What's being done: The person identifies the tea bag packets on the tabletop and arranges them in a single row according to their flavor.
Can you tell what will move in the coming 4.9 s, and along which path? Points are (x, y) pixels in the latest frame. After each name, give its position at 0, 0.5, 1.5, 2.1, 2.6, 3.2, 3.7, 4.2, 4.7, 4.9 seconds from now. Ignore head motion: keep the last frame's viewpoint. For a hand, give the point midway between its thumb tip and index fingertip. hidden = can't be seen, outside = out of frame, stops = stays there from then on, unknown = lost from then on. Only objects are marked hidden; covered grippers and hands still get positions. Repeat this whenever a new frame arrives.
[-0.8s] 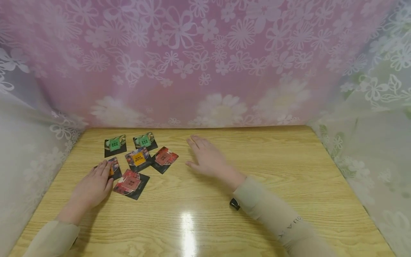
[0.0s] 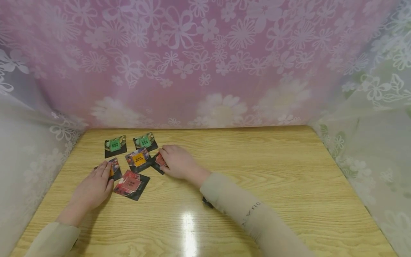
red tea bag packet: (163, 161) (164, 161) (194, 162) (221, 157) (241, 156) (259, 153) (262, 152) (265, 151) (274, 151) (277, 151)
right hand: (165, 157) (167, 162) (197, 165) (225, 159) (243, 158) (261, 155) (261, 152) (263, 152) (270, 150) (273, 150)

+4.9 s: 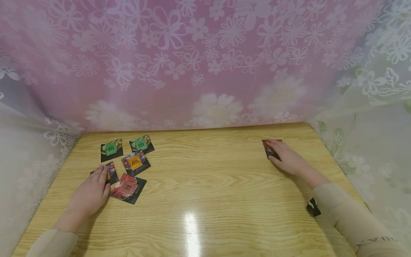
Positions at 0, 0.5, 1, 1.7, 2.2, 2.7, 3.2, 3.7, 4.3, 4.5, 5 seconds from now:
red tea bag packet: (274, 149) (280, 148) (282, 148) stops
right hand: (271, 149) (277, 148) (280, 148) (266, 148) (240, 149) (208, 156) (180, 165) (155, 174) (133, 184) (129, 185) (131, 193)

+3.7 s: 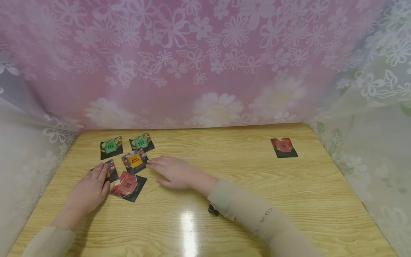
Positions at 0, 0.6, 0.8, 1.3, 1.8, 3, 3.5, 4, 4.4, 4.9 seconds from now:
red tea bag packet: (128, 186) (128, 186) (128, 186) (129, 187) (148, 181) (194, 159) (210, 154) (230, 150) (241, 148) (250, 148)
right hand: (156, 172) (133, 182) (129, 183) (131, 191) (150, 184) (196, 162) (212, 156) (232, 150) (243, 149) (252, 148)

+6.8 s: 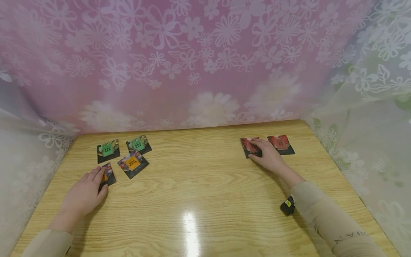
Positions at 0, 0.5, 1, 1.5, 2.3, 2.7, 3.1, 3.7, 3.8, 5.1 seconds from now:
orange and purple tea bag packet: (133, 164) (133, 164) (133, 164) (136, 166) (162, 163) (177, 161) (186, 159) (206, 155) (209, 154) (226, 149)
left hand: (112, 177) (114, 171) (138, 163) (145, 165) (170, 164) (185, 162) (194, 159) (213, 155) (215, 154) (233, 149)

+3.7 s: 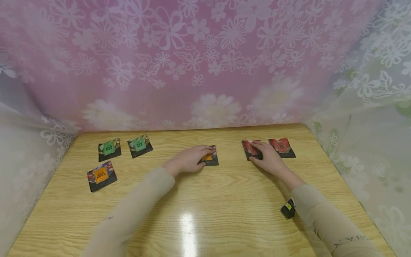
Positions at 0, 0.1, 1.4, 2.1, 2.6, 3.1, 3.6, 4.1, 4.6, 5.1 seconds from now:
orange and purple tea bag packet: (207, 156) (210, 155) (227, 150) stops
left hand: (214, 156) (217, 156) (234, 151) (234, 151) (224, 152) (186, 151) (147, 155) (120, 164) (113, 174) (116, 174)

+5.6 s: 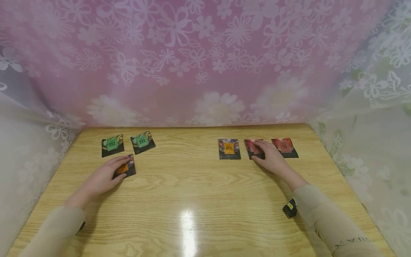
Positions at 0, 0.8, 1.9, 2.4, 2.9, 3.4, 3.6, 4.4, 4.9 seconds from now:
orange and purple tea bag packet: (123, 167) (146, 164) (183, 151) (192, 149) (199, 149) stops
left hand: (133, 166) (157, 164) (192, 151) (202, 149) (208, 149) (210, 149) (210, 149) (210, 149) (207, 146)

